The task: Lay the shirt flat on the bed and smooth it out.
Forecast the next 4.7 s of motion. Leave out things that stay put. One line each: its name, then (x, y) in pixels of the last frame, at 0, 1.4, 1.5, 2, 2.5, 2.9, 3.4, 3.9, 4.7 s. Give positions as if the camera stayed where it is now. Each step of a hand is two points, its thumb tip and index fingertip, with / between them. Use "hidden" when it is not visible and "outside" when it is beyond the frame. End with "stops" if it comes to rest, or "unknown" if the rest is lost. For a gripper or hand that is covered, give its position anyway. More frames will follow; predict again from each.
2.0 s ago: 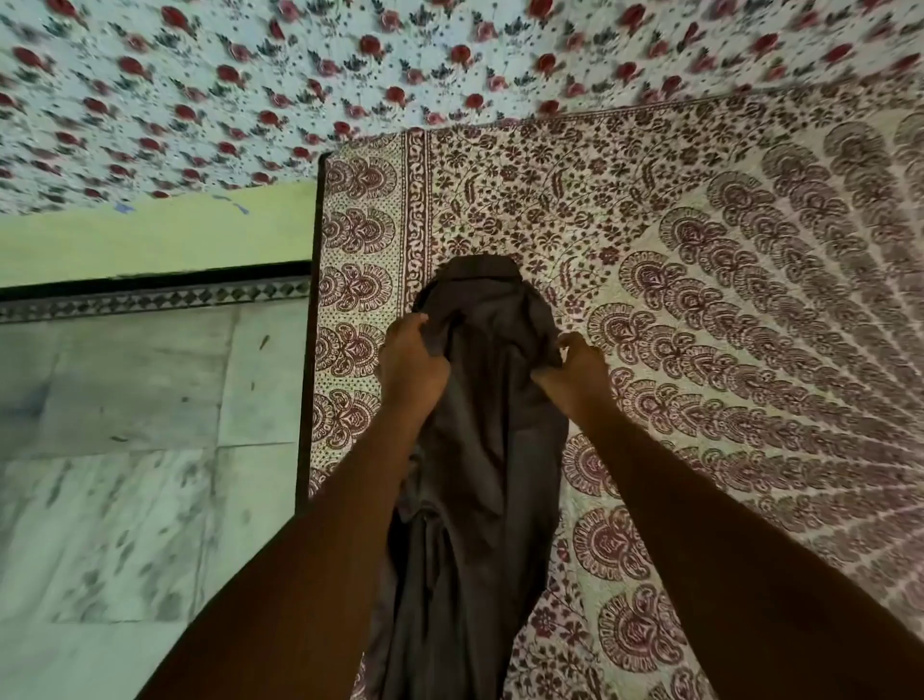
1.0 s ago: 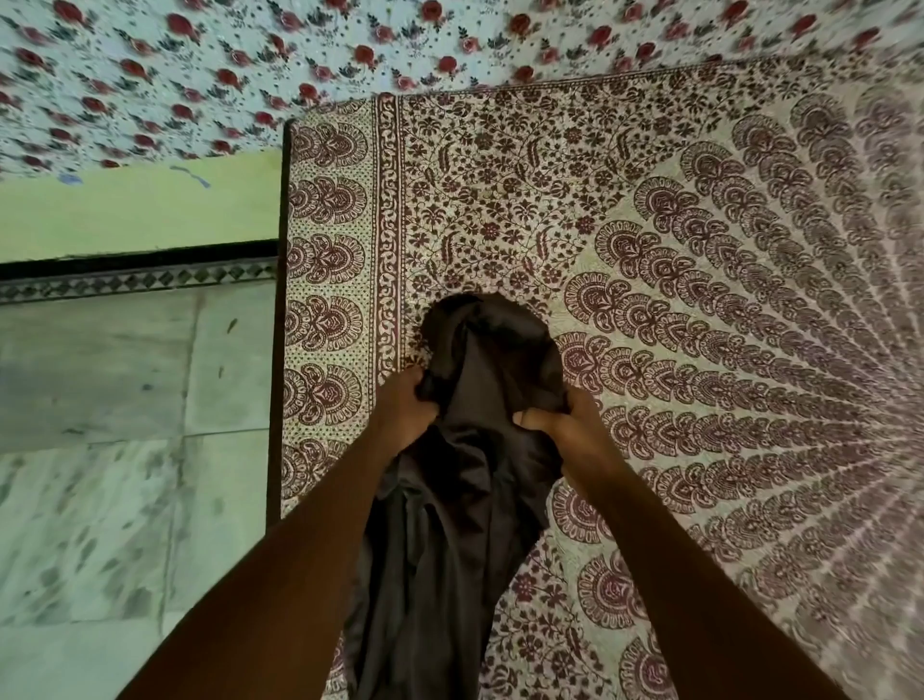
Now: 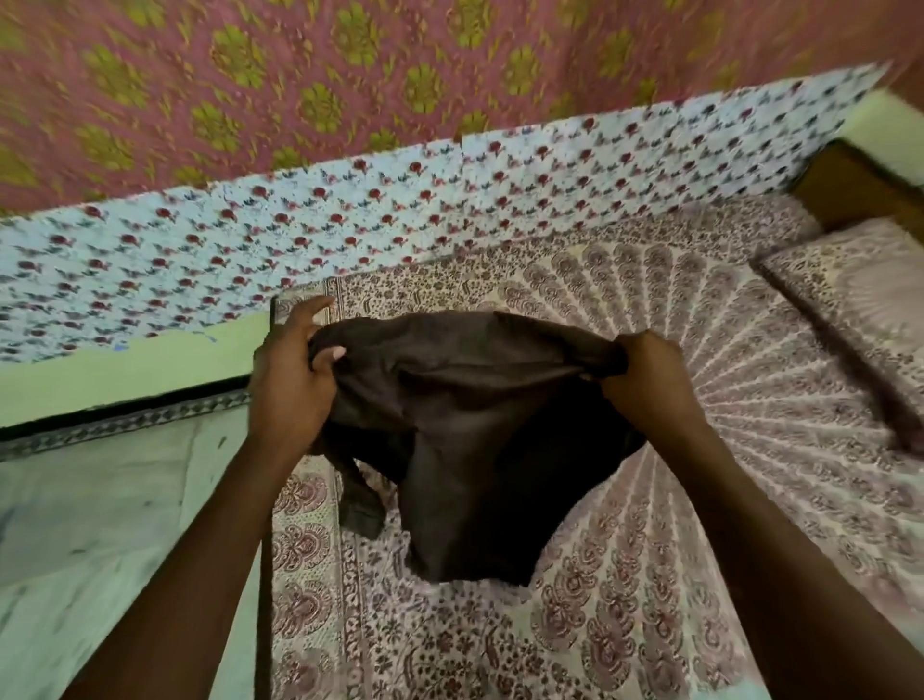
dark brown long-sleeved shirt: (469, 440) (907, 583) (865, 551) (704, 458) (610, 405) (601, 415) (600, 437) (606, 433) (624, 442)
left hand: (335, 349)/(333, 299) (682, 402)/(679, 397) (641, 410)/(647, 400) (567, 386)/(577, 368) (537, 337)/(521, 310) (591, 403)/(566, 390) (640, 494)/(611, 465) (698, 581)/(701, 534) (625, 582)/(583, 568)
right hand: (599, 376)/(615, 378) outside outside (755, 363)/(747, 350) (633, 303)/(621, 291) (633, 402)/(626, 384) (677, 468)/(669, 450) (736, 537)/(721, 502) (726, 557)/(738, 527)

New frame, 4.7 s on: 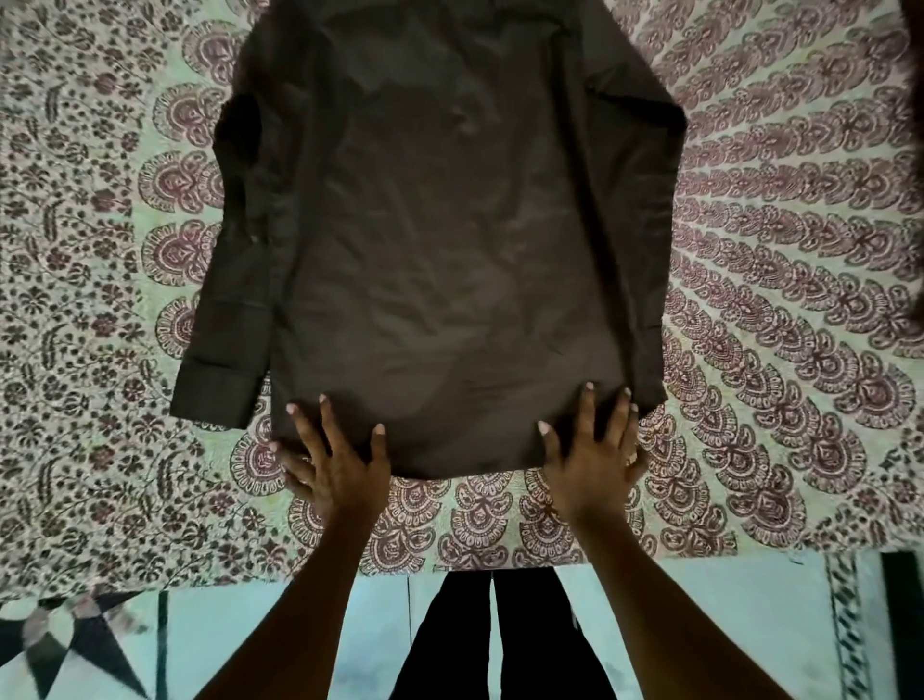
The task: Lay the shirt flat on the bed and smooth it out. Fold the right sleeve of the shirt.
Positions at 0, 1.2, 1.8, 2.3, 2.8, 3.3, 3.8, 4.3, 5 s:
dark brown long-sleeved shirt: (448, 224) (483, 192) (518, 171) (493, 174) (537, 102) (532, 103) (618, 45) (603, 58) (511, 92)
left hand: (384, 431)/(325, 402) (586, 321)/(574, 259) (643, 217)/(609, 142) (638, 219)/(609, 142) (634, 214)/(614, 131) (685, 143)/(670, 64) (726, 149)/(719, 50) (725, 148)/(711, 62) (665, 34)/(646, 23)
right hand: (544, 426)/(588, 388) (793, 247)/(796, 252) (861, 165)/(884, 116) (791, 129)/(816, 118) outside (892, 77)/(915, 44) outside (870, 65)/(883, 5) (727, 53)/(758, 12)

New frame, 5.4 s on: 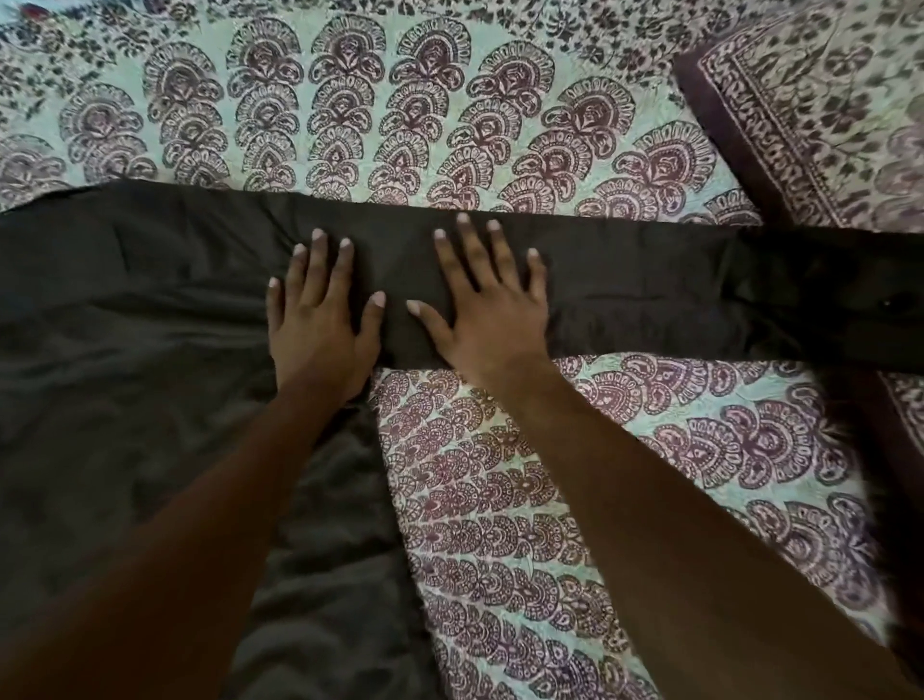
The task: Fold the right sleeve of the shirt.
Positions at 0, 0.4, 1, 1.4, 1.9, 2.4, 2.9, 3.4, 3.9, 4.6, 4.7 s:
dark brown long-sleeved shirt: (188, 411) (263, 372) (228, 415) (193, 422) (320, 383) (392, 352) (257, 419) (122, 522) (124, 527) (105, 587) (100, 601)
left hand: (376, 295)/(345, 244) (545, 310)/(517, 241) (504, 322)/(475, 266) (492, 341)/(472, 266) (619, 348)/(613, 272) (644, 348)/(642, 273) (539, 330)/(531, 289) (309, 381)/(292, 330) (269, 385)/(270, 345) (288, 449)/(272, 393) (280, 463)/(266, 411)
right hand: (419, 298)/(445, 234) (657, 313)/(692, 247) (597, 299)/(628, 247) (711, 331)/(720, 287) (891, 308)/(917, 246) outside (649, 354)/(679, 296) (341, 366)/(342, 311) (341, 368)/(383, 351) (376, 447)/(402, 421) (357, 452)/(393, 443)

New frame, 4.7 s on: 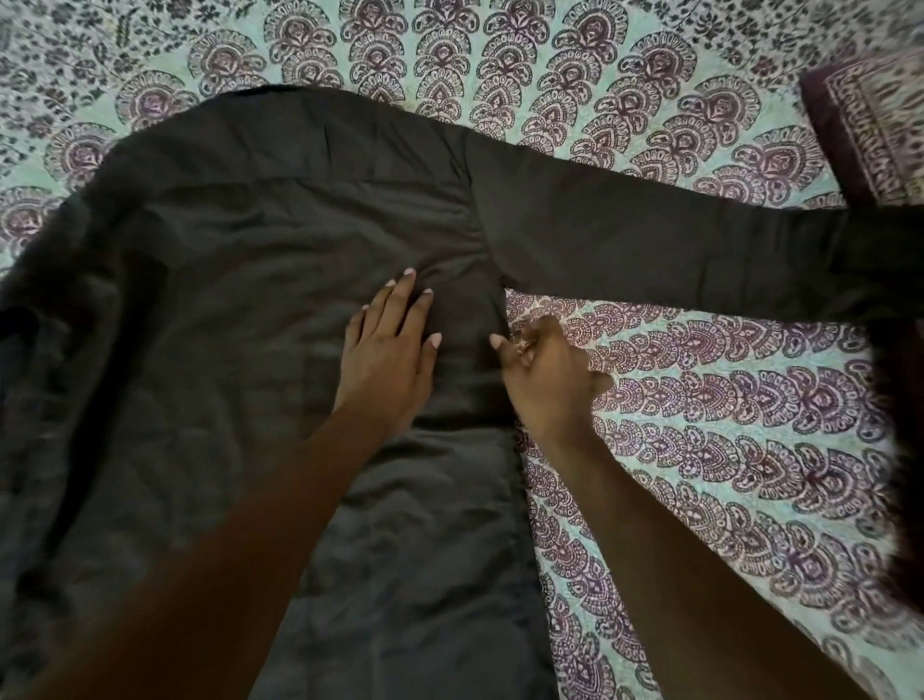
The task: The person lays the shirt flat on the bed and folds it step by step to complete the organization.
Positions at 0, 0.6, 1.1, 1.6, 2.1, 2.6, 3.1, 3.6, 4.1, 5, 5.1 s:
dark brown long-sleeved shirt: (289, 404) (282, 434) (287, 457) (280, 441) (274, 450) (273, 488) (262, 486) (263, 497) (257, 487) (277, 488) (276, 487)
left hand: (430, 335)/(421, 294) (434, 471)/(423, 408) (416, 506)/(419, 465) (370, 524)/(347, 463) (370, 634)/(333, 560) outside/(349, 650) outside/(338, 681) outside/(307, 634) outside/(311, 642) stops
right hand: (499, 336)/(523, 337) (484, 478)/(516, 473) (482, 408)/(503, 380) (428, 556)/(419, 477) (388, 512)/(392, 430) (417, 583)/(422, 494) outside/(421, 693) (407, 693)/(420, 611) outside/(522, 674) outside outside

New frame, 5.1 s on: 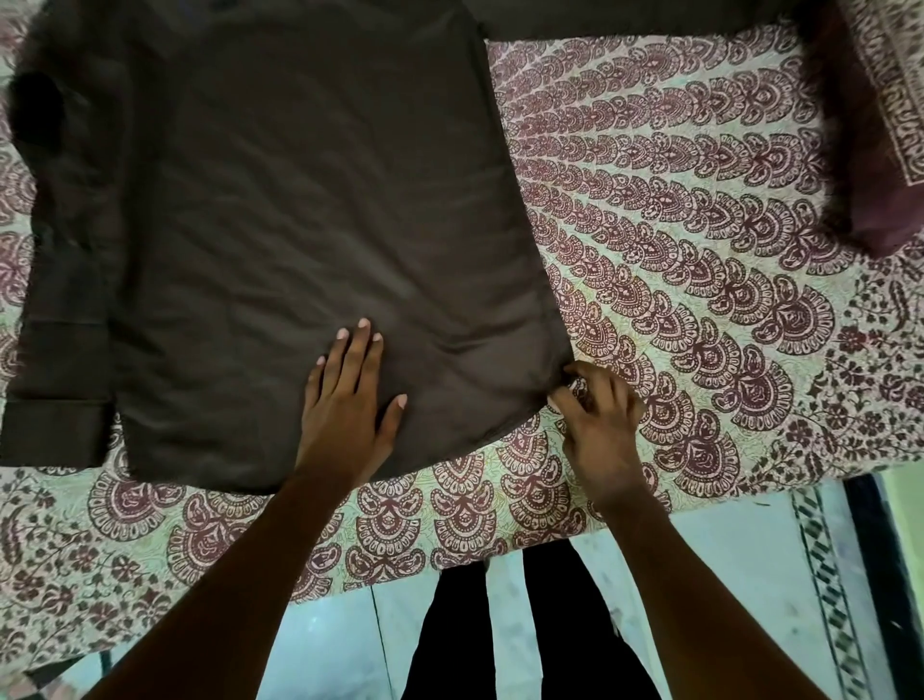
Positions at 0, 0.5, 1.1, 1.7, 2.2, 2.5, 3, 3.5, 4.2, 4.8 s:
dark brown long-sleeved shirt: (318, 188) (320, 192) (310, 203) (299, 204) (289, 201) (273, 214) (274, 210) (304, 192) (299, 187) (277, 184)
left hand: (398, 394)/(370, 336) (395, 381)/(362, 318) (354, 367)/(328, 316) (341, 400)/(310, 352) (255, 450)/(226, 401) (239, 404)/(205, 358) (217, 346)/(195, 297) (196, 365)/(169, 322) (244, 299)/(218, 250) (181, 248)/(161, 203)
right hand: (575, 441)/(553, 395) (406, 309)/(422, 257) (423, 320)/(464, 270) (468, 352)/(509, 289) (367, 481)/(331, 429) (322, 330)/(313, 267) (298, 510)/(254, 472) (269, 305)/(278, 236) (434, 247)/(470, 202) (337, 163)/(374, 112)

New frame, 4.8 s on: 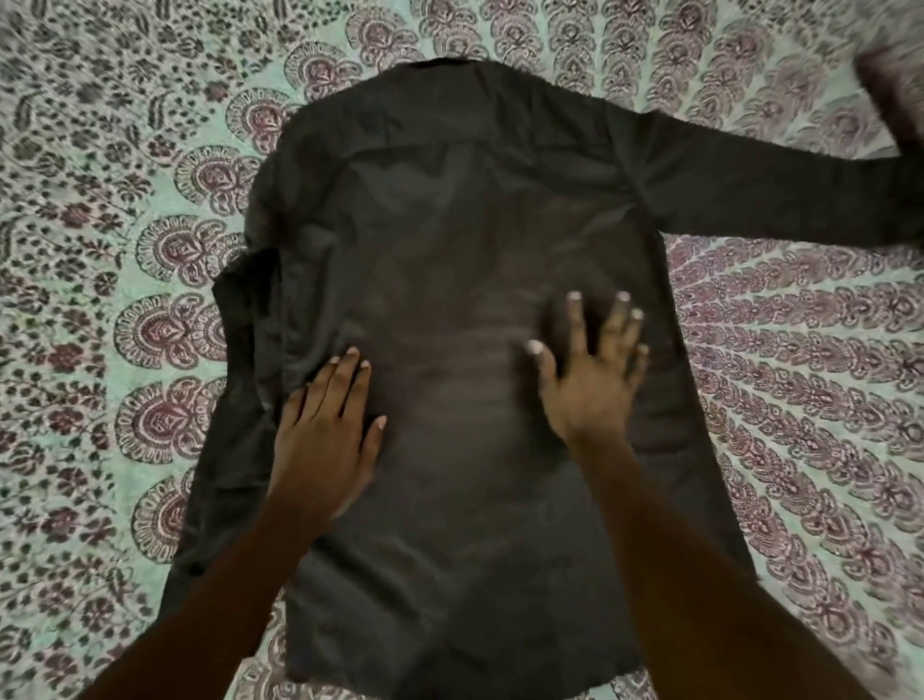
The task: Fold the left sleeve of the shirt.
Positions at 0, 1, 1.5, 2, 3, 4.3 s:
dark brown long-sleeved shirt: (476, 361) (467, 341) (482, 321) (489, 297) (492, 296) (466, 366)
left hand: (376, 417)/(355, 366) (390, 298)/(339, 259) (423, 244)/(399, 199) (420, 246)/(397, 201) (422, 246)/(399, 197) (255, 424)/(220, 396)
right hand: (536, 345)/(575, 301) (544, 286)/(566, 249) (518, 260)/(520, 214) (516, 211)/(514, 163) (466, 160)/(490, 114) (316, 534)/(328, 443)

